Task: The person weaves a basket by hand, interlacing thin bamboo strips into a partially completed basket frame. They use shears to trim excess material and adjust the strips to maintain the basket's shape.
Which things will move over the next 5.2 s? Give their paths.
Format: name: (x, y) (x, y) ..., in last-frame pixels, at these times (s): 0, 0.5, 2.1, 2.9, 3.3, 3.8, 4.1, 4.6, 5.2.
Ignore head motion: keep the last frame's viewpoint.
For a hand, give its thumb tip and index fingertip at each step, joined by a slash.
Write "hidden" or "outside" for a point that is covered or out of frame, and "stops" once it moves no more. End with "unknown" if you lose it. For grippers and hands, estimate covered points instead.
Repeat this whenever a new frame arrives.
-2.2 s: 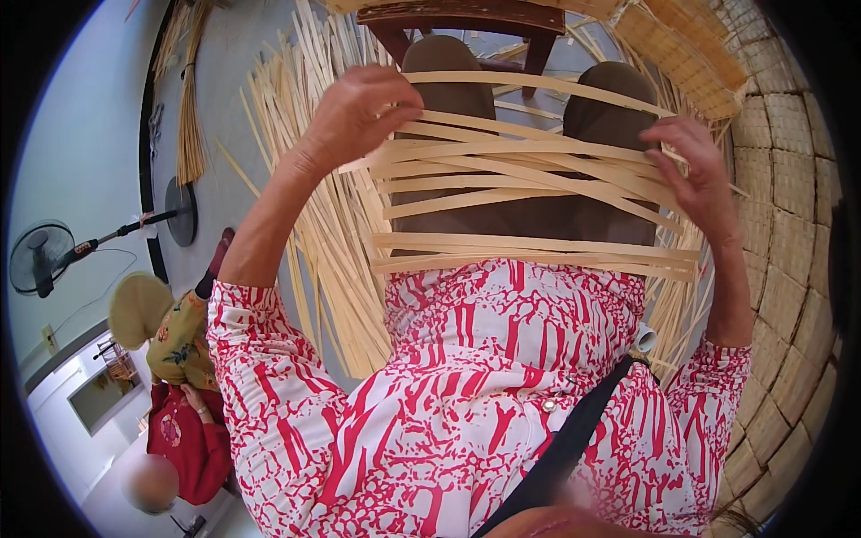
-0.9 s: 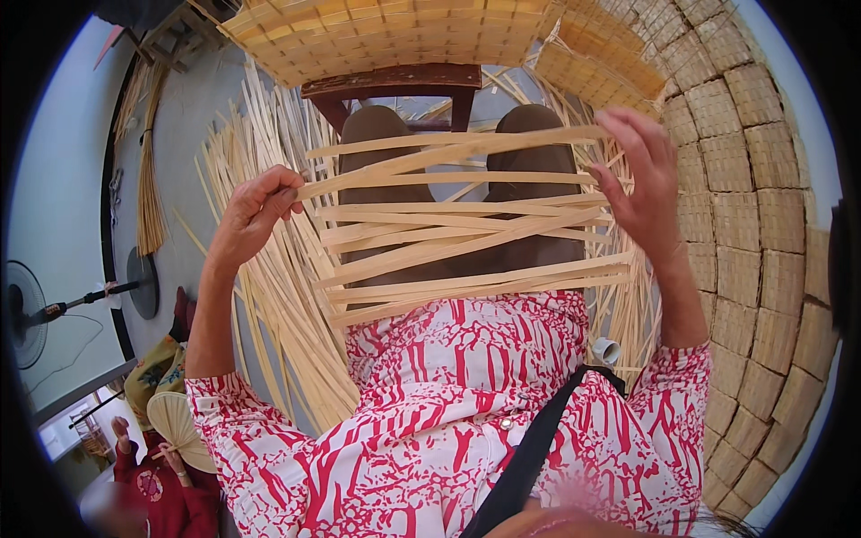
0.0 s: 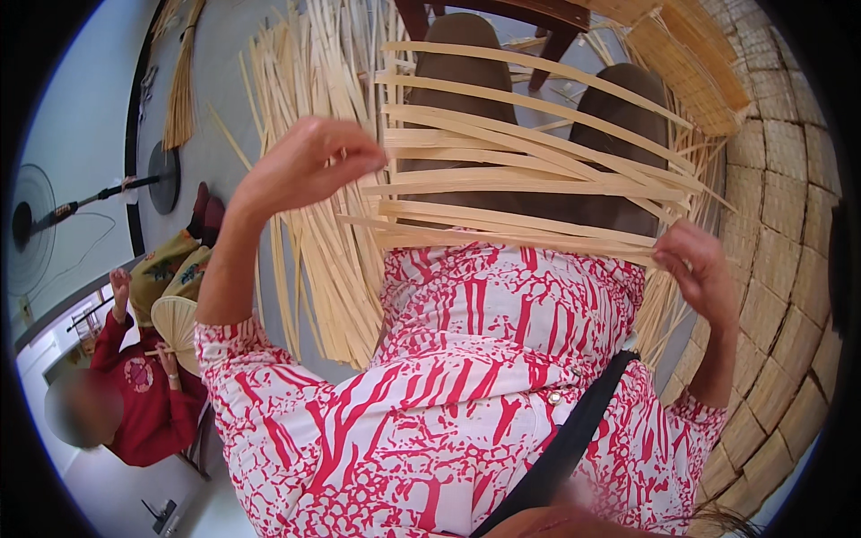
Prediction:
small bunch of flat bamboo strips: (525, 143) (542, 147) (524, 0) outside hidden hidden hidden hidden hidden
single long flat bamboo strip: (504, 238) (521, 228) hidden hidden hidden hidden hidden hidden hidden
left hand: (372, 170)/(376, 157) (413, 126)/(425, 99) outside outside unknown
right hand: (659, 258)/(667, 252) (679, 190)/(683, 179) (654, 126)/(636, 127) (661, 131)/(635, 122) (796, 155)/(793, 126) unknown

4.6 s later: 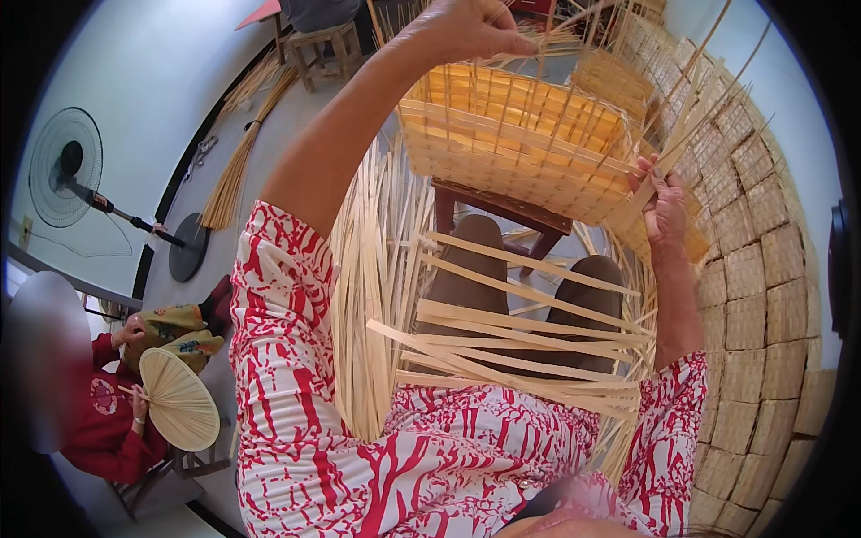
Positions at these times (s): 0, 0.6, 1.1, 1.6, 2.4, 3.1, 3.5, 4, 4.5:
small bunch of flat bamboo strips: (677, 145) (678, 140) (674, 139) (675, 131) (754, 146) (519, 85) (523, 86) (508, 73) (539, 92)
left hand: (533, 44)/(506, 45) (552, 94)/(559, 32) (560, 72)/(546, 67) (624, 101)/(614, 102) (587, 155)/(603, 155) (585, 189)/(595, 180) (597, 182)/(604, 178) outside (403, 57)/(399, 52)
right hand: (656, 169)/(653, 157) (654, 170)/(651, 158) (650, 168)/(647, 155) (645, 167)/(641, 154) (719, 178)/(718, 161) (603, 120)/(596, 121) (613, 127)/(604, 125) (614, 121)/(600, 108) (677, 139)/(673, 125)

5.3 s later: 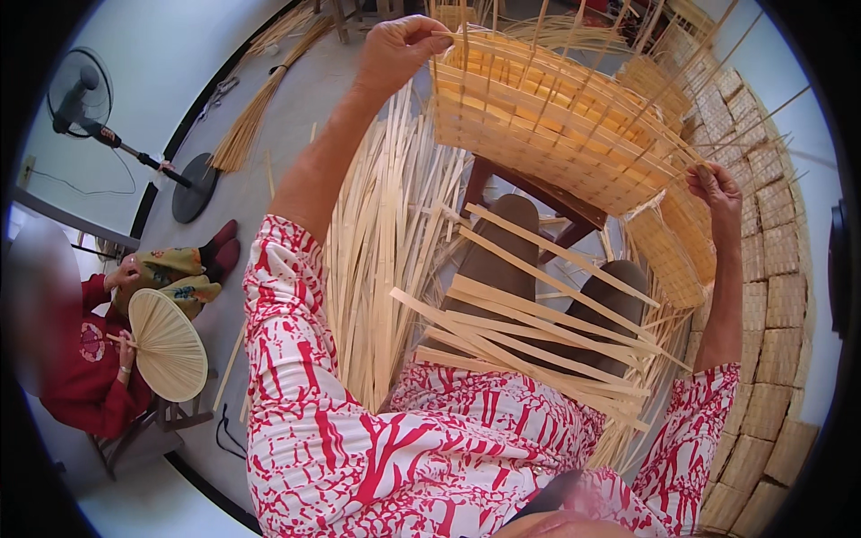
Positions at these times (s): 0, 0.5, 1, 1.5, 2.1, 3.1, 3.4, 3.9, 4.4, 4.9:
small bunch of flat bamboo strips: (579, 83) (557, 71) (556, 76) (557, 82) (562, 95) (562, 98) (559, 105) (575, 107) (576, 115) (571, 108)
left hand: (449, 41)/(448, 35) (434, 42)/(430, 41) (429, 46)/(425, 44) (422, 44)/(424, 44) (502, 71)/(508, 55) (523, 66)/(521, 69) (528, 80)/(527, 77) (538, 80)/(543, 76) (540, 76)/(537, 83) (543, 89)/(545, 86)
right hand: (705, 168)/(697, 164) (693, 156)/(685, 155) (695, 161)/(686, 158) (698, 163)/(691, 157) (698, 160)/(690, 148) (690, 163)/(687, 156) (689, 169)/(689, 169) (697, 180)/(695, 176) stops

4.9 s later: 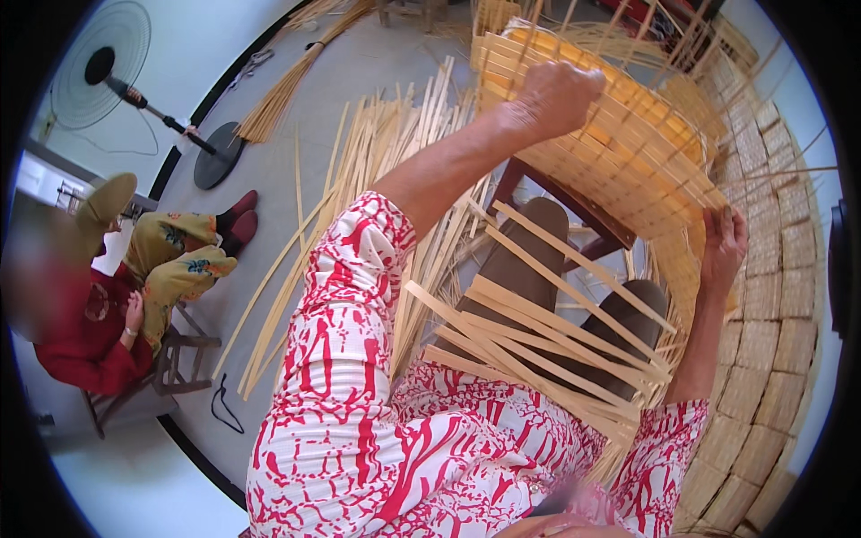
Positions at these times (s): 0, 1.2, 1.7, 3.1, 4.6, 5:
left hand: (586, 91)/(588, 88) (482, 37)/(485, 38) (485, 32)/(485, 34) (518, 47)/(526, 25) (581, 82)/(573, 81) (580, 80)/(576, 84)

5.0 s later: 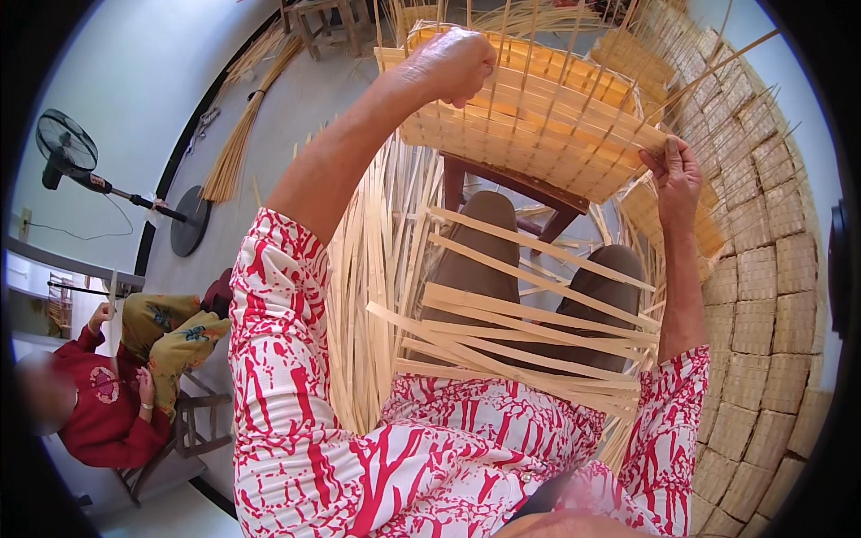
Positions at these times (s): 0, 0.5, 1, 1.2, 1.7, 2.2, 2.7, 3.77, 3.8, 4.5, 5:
small bunch of flat bamboo strips: hidden (521, 332) (521, 332) (521, 332) (521, 332) (521, 332) (525, 327) (521, 322) (520, 324) (537, 352) (543, 349)
left hand: (482, 67)/(482, 72) (455, 208)/(455, 201) (443, 248)/(442, 246) (440, 242)/(441, 242) (429, 228)/(429, 231) (434, 277)/(439, 266) (431, 324)/(440, 308) (437, 295)/(446, 281) (436, 298)/(446, 285) (474, 332)/(477, 324) (481, 364)/(474, 359)
right hand: (673, 143)/(661, 138) (661, 241)/(656, 237) (633, 308)/(633, 299) (639, 309)/(640, 302) (644, 310)/(643, 310) (628, 341)/(631, 331) (615, 342)/(617, 331) (611, 357)/(616, 354) (610, 359)/(615, 356) (615, 352)/(615, 350) (661, 352)/(657, 350)

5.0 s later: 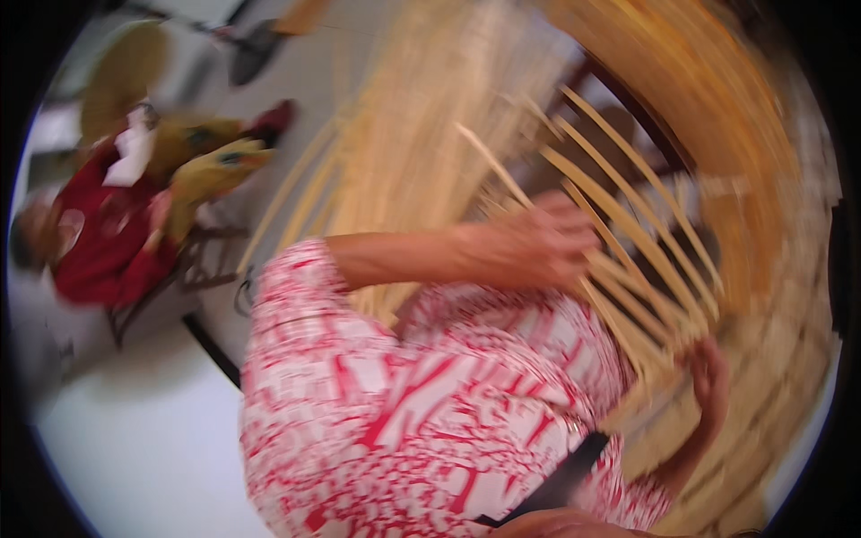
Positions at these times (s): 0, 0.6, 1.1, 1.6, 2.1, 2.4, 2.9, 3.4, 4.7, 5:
small bunch of flat bamboo strips: (612, 289) (637, 220) (663, 180) (666, 169) (675, 152) (683, 169) (705, 140) (833, 262) (815, 197) (820, 193)
left hand: (561, 274)/(558, 265) (612, 187)/(620, 188) (655, 139)/(667, 144) (662, 135)/(673, 138) (674, 118)/(680, 116) (653, 76)/(658, 77) (697, 107)/(714, 108) unknown
right hand: (696, 356)/(693, 351) (688, 346)/(685, 340) (690, 316)/(678, 308) (685, 309)/(671, 299) (693, 305)/(679, 282) (704, 285)/(689, 271) (729, 283)/(723, 276) (799, 263)/(801, 249) (794, 191)/(794, 176) (791, 187)/(794, 173)

